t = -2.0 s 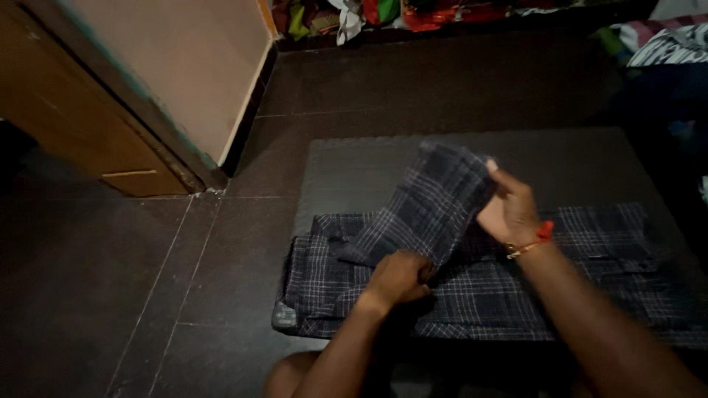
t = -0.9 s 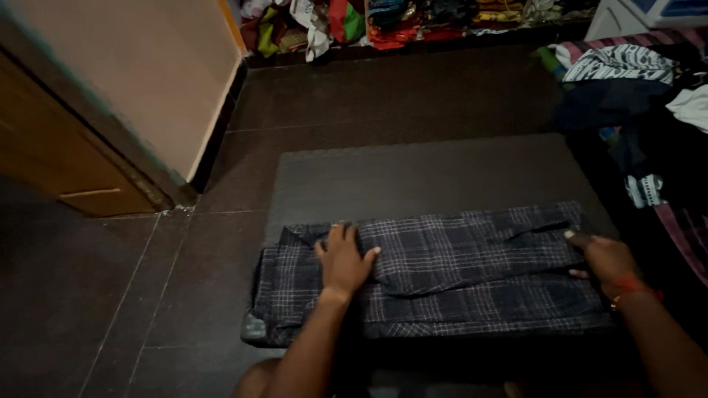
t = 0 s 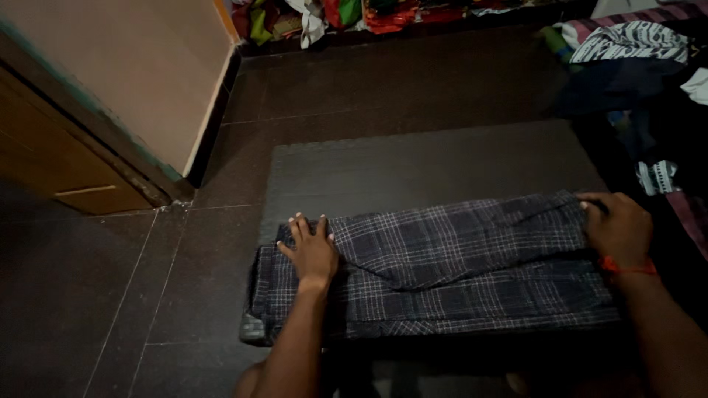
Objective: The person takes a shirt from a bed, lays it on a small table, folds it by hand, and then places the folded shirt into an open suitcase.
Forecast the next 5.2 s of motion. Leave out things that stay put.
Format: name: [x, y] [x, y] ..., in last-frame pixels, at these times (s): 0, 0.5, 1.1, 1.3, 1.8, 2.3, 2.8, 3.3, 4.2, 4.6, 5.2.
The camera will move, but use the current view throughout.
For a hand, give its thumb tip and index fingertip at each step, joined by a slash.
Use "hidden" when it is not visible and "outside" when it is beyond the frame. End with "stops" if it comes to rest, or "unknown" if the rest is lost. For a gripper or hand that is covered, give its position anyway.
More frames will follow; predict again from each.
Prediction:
dark plaid shirt: [434, 269] [432, 268] [428, 263] [429, 266] [430, 270] [432, 275] [438, 272] [431, 272] [440, 271] [437, 272] [400, 277]
left hand: [329, 235]/[320, 218] [309, 234]/[299, 226] [298, 230]/[285, 233] [295, 226]/[285, 229] [294, 228]/[285, 228] [394, 246]/[388, 218] [423, 261]/[396, 229] [400, 252]/[368, 219] [453, 281]/[438, 240] [485, 273]/[470, 243] [476, 264]/[434, 239]
right hand: [586, 208]/[582, 203] [444, 270]/[437, 265] [392, 276]/[389, 287] [385, 276]/[391, 285] [392, 310]/[392, 309] [427, 265]/[420, 248] [460, 240]/[471, 209] [540, 214]/[567, 195] [578, 239]/[622, 233] [572, 234]/[597, 213] [517, 225]/[522, 228]

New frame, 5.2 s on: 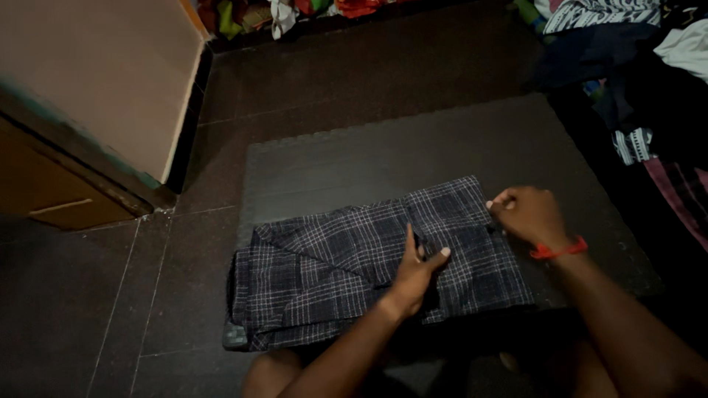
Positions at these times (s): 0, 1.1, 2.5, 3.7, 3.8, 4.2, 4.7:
dark plaid shirt: [376, 268] [370, 267] [359, 263] [349, 272] stops
left hand: [449, 249]/[409, 226] [422, 259]/[414, 218] [470, 303]/[473, 269] [429, 274]/[407, 236] [438, 267]/[426, 233] [484, 244]/[462, 209] [440, 210]/[410, 189]
right hand: [490, 205]/[496, 208] [448, 243]/[464, 211] [449, 207]/[462, 185] [449, 284]/[479, 250] [448, 278]/[478, 246] stops

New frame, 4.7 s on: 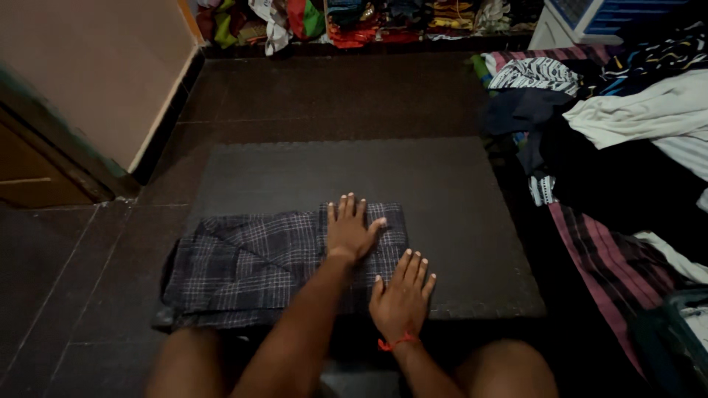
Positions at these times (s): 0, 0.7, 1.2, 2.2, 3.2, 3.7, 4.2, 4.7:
dark plaid shirt: [290, 263] [291, 256] [338, 255] [295, 253] [295, 257] [319, 254] [309, 260] [309, 263]
left hand: [383, 218]/[362, 198] [300, 301]/[278, 264] [312, 267]/[302, 250] [266, 238]/[260, 227] [252, 248]/[233, 239] [273, 247]/[250, 236] [330, 259]/[332, 235] [331, 251]/[330, 233]
right hand: [382, 277]/[412, 253] [386, 243]/[408, 227] [430, 235]/[442, 225] [357, 239]/[356, 226] [325, 268]/[350, 250] [367, 256]/[371, 239] [333, 260]/[348, 232] [333, 255]/[349, 227]

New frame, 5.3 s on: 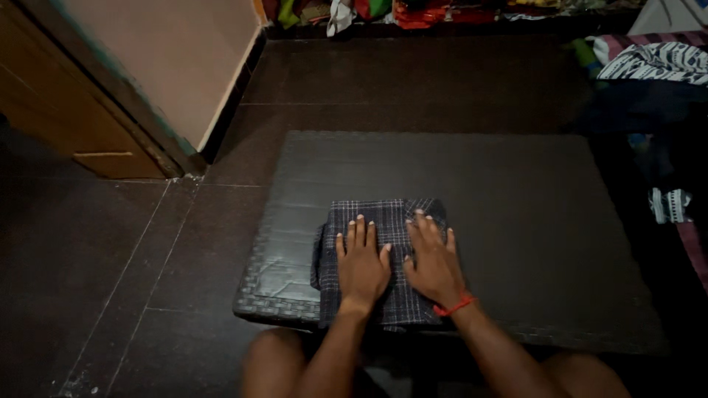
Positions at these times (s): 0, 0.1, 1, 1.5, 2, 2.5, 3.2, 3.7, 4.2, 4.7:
dark plaid shirt: [385, 261] [388, 263] [380, 260] [380, 261] [385, 257] [381, 256] [376, 252] [387, 255] [414, 238] [427, 265]
left hand: [387, 244]/[369, 222] [384, 242]/[367, 220] [374, 240]/[362, 220] [372, 243]/[361, 219] [379, 237]/[363, 216] [390, 272]/[368, 242] [328, 279]/[313, 273] [359, 266]/[345, 247] [336, 236]/[344, 224] [384, 253]/[372, 246]
right hand: [406, 258]/[413, 221] [409, 248]/[426, 218] [375, 234]/[379, 207] [385, 215]/[395, 188] [409, 268]/[437, 237] [405, 311]/[435, 272] [379, 326]/[378, 266] [380, 288]/[369, 256] [470, 212]/[458, 220] [466, 248]/[484, 241]

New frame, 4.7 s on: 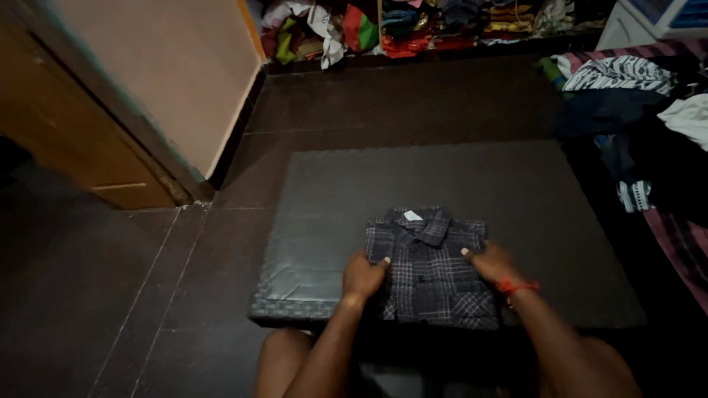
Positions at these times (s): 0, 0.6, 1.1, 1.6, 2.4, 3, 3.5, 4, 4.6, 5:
left hand: [388, 259]/[376, 254] [377, 249]/[380, 250] [383, 247]/[377, 257] [379, 249]/[385, 254] [390, 250]/[374, 251] [395, 252]/[379, 242] [417, 272]/[399, 245] [427, 269]/[411, 249] [408, 253]/[382, 230] [399, 256]/[371, 240]
right hand: [464, 251]/[481, 243] [471, 246]/[481, 242] [483, 245]/[496, 235] [483, 240]/[491, 242] [484, 247]/[500, 244] [467, 249]/[496, 246] [459, 263]/[477, 233] [441, 265]/[471, 241] [451, 246]/[476, 224] [466, 259]/[489, 235]

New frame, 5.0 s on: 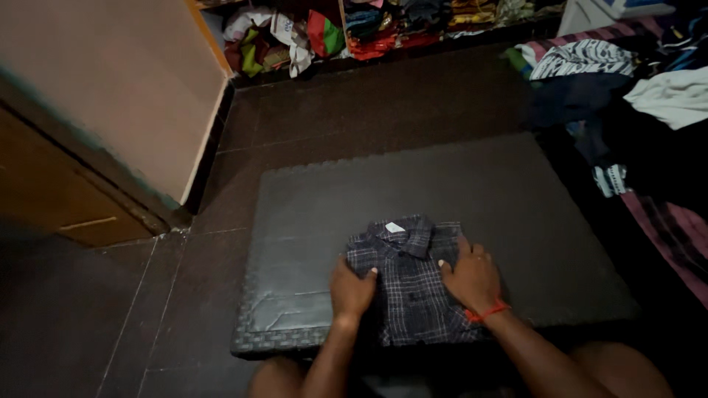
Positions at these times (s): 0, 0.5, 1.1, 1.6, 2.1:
dark plaid shirt: [412, 283] [413, 292] [514, 318] outside outside
left hand: [374, 269]/[344, 255] [373, 292]/[338, 257] [451, 305]/[435, 254] outside outside
right hand: [443, 264]/[464, 237] [444, 271]/[451, 237] [590, 299]/[589, 260] outside unknown

